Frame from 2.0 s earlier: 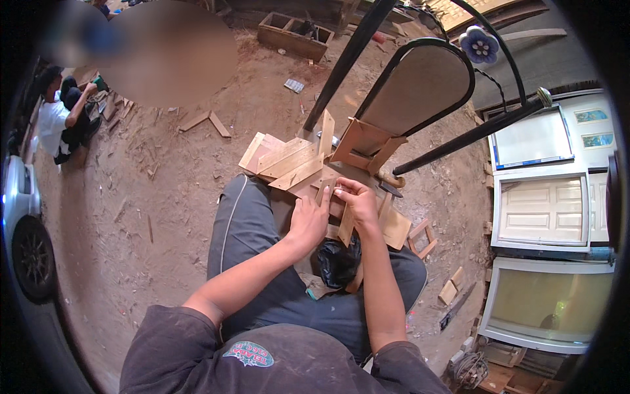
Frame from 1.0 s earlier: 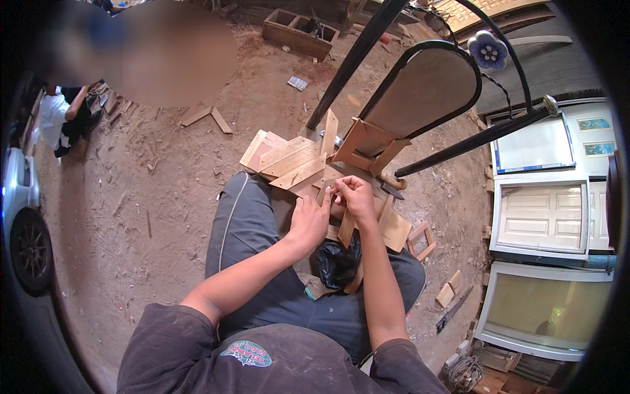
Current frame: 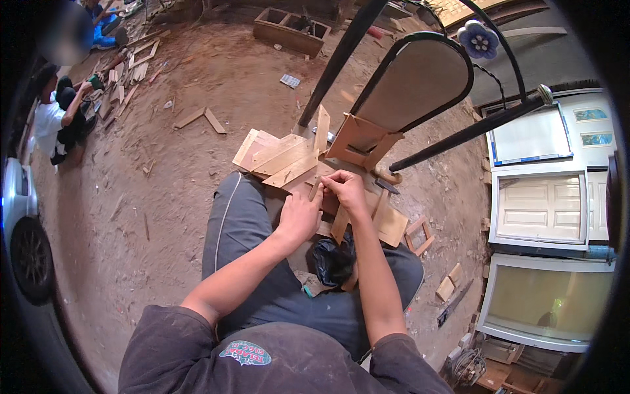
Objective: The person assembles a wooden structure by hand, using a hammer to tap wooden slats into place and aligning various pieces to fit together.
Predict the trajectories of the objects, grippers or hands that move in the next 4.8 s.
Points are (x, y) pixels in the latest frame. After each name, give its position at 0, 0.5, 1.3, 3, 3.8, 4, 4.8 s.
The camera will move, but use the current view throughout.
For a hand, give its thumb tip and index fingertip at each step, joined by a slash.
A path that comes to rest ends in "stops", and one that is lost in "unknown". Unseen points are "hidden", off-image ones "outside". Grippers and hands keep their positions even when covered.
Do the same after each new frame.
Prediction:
hammer with wooden handle: (381, 208) (381, 208) (381, 208) (381, 208) (381, 208) (381, 208) (364, 226)
frame of joined wooden slats: (329, 204) (327, 206) (324, 207) (318, 212) (322, 206) stops
left hand: (319, 213)/(320, 185) (322, 189)/(318, 182) (320, 183)/(317, 181) stops
right hand: (322, 178)/(323, 180) (319, 177)/(322, 180) (318, 175)/(327, 182) (320, 203)/(333, 178) (342, 200)/(356, 180) (374, 219)/(385, 218) (358, 244)/(365, 232)

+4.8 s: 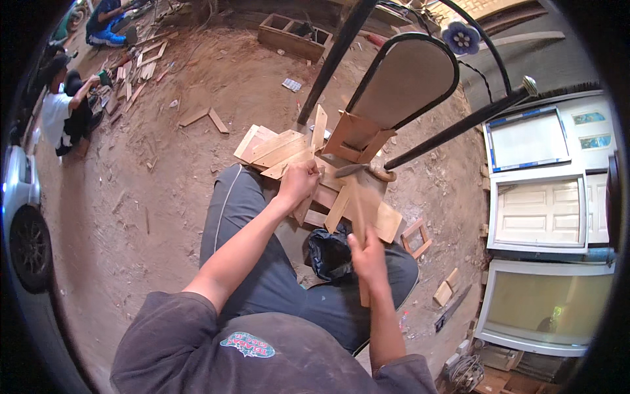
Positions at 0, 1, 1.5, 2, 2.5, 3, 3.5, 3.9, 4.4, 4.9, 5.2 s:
hammer with wooden handle: (357, 217) (338, 205) (338, 206) (336, 205) (335, 204) (353, 209) (345, 213) (335, 206) (334, 204) (349, 193) (350, 202)
left hand: (317, 173)/(314, 175) (315, 176)/(315, 177) (316, 176)/(316, 177) (315, 176)/(315, 177) (317, 176)/(314, 171) (308, 199)/(293, 204) (307, 197)/(298, 205) (310, 197)/(302, 204) stops
right hand: (351, 235)/(359, 224) (336, 229)/(343, 222) (337, 228)/(344, 221) (338, 228)/(344, 222) (336, 228)/(343, 221) (345, 227)/(350, 223) (337, 230)/(341, 221) (335, 226)/(341, 219) (342, 224)/(347, 218) (346, 220)/(352, 219) (349, 225)/(353, 224)

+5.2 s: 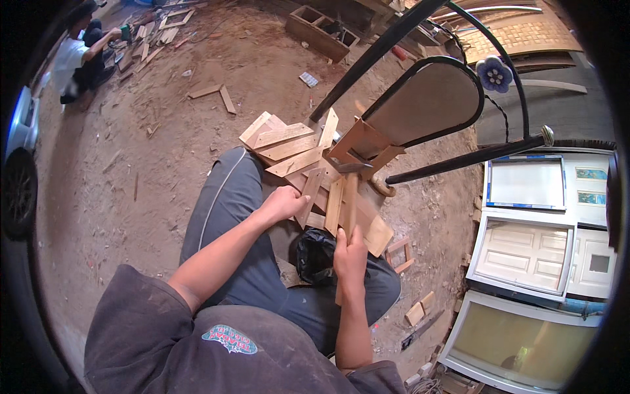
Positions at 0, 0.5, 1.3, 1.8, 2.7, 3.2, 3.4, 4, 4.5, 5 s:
hammer with wooden handle: (350, 211) (363, 227) (337, 224) (348, 223) (352, 227) (350, 223) (351, 222) (363, 219) (326, 226) (322, 231)
frame of joined wooden slats: (321, 200) (323, 198) (312, 209) (315, 210) (312, 216) (312, 217) (317, 217) (319, 218) (313, 218) (315, 221)
left hand: (310, 198)/(297, 205) (312, 195)/(300, 199) (301, 195)/(291, 196) (303, 190)/(289, 182) (292, 196)/(289, 200) (298, 202)/(294, 201) (298, 201)/(295, 202) (301, 203)/(299, 207) (302, 204)/(298, 203) (305, 207)/(300, 210)
right hand: (342, 232)/(345, 232) (352, 237)/(348, 237) (330, 236)/(329, 237) (338, 232)/(338, 235) (336, 232)/(344, 234) (328, 229)/(343, 232) (329, 226)/(346, 229) (352, 228)/(359, 232) (325, 249)/(332, 249) (327, 253)/(337, 252)

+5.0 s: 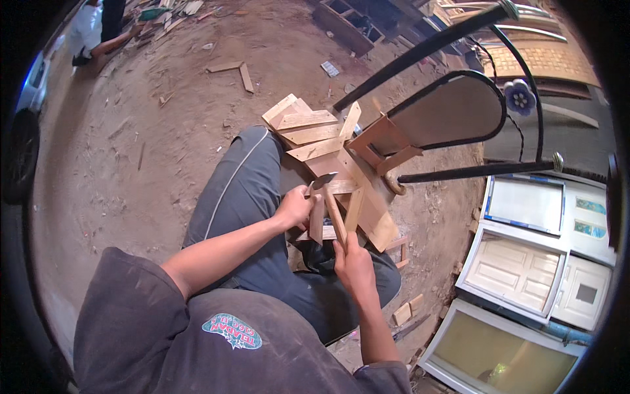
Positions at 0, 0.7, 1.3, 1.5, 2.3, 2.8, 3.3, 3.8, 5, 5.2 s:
hammer with wooden handle: (336, 219) (367, 217) (352, 222) (346, 221) (352, 212) (354, 209) (355, 207) (350, 205) (354, 215) (365, 215)
left hand: (319, 194)/(312, 195) (321, 194)/(313, 199) (321, 190)/(315, 191) (321, 189)/(315, 190) (323, 167)/(327, 149) (328, 174)/(350, 141) (332, 172)/(339, 149) (330, 180)/(342, 149) stops
right hand: (338, 241)/(347, 241) (349, 240)/(355, 237) (345, 241)/(349, 244) (343, 240)/(349, 244) (350, 232)/(355, 235) (357, 232)/(363, 233) (362, 232)/(371, 232) (360, 234)/(369, 233) (357, 237)/(366, 236) (363, 237)/(369, 231)

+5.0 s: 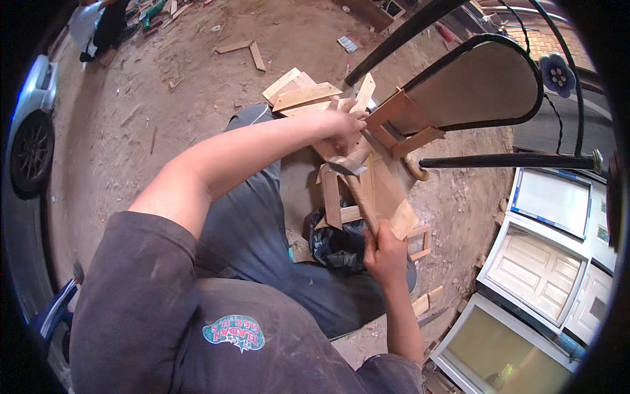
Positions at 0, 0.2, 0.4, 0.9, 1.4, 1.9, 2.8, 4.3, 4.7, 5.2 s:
hammer with wooden handle: (364, 204) (378, 205) (359, 205) (379, 207) (360, 205) (386, 204) (381, 216) (414, 213) (417, 219) (408, 214)
frame of joined wooden slats: (344, 193) (345, 192) (347, 194) (345, 192) (342, 196) (337, 192) (336, 190) (376, 183) (378, 255) (349, 177)
left hand: (342, 161)/(360, 126) (343, 160)/(360, 125) (342, 161)/(361, 128) (341, 157)/(361, 126) (341, 163)/(362, 127) (340, 157)/(363, 124) (339, 158)/(363, 125) (346, 204)/(355, 189) (356, 299)/(367, 319) (343, 147)/(339, 142)
right hand: (367, 230)/(377, 229) (373, 230)/(381, 224) (370, 230)/(377, 225) (372, 232)/(383, 232) (373, 232)/(379, 228) (379, 229)/(387, 229) (361, 220)/(375, 220) (389, 213)/(396, 215) (398, 212)/(401, 220) (404, 209)/(394, 211)

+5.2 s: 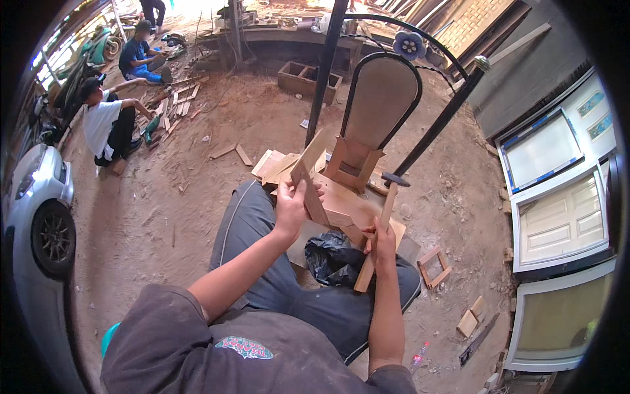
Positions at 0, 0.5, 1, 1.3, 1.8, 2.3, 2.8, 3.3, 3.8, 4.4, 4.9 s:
hammer with wooden handle: (384, 220) (364, 224) (384, 228) (393, 211) (414, 245) (381, 269) (377, 246) (339, 220) (344, 220) (402, 236) (400, 270)
frame of joined wooden slats: (323, 207) (309, 213) (327, 224) (335, 225) (335, 226) (335, 222) (334, 218) (332, 217) (330, 218) (322, 190) (332, 197)
left hand: (303, 180)/(302, 180) (285, 190)/(287, 193) (300, 207)/(302, 212) (307, 215)/(309, 220) (306, 217)/(309, 223) (309, 212)/(314, 217) (315, 212)/(319, 217) (313, 211)/(317, 216) (312, 212)/(316, 216) (307, 174)/(311, 177) (355, 176)/(348, 187)
right hand: (378, 216)/(373, 224) (346, 237)/(357, 236) (368, 236)/(379, 234) (379, 220)/(388, 218) (400, 252)/(403, 248) (375, 262)/(379, 259) (366, 257)/(377, 241) (350, 240)/(352, 225) (354, 236)/(358, 227) (393, 252)/(392, 249) (393, 282)/(389, 279)

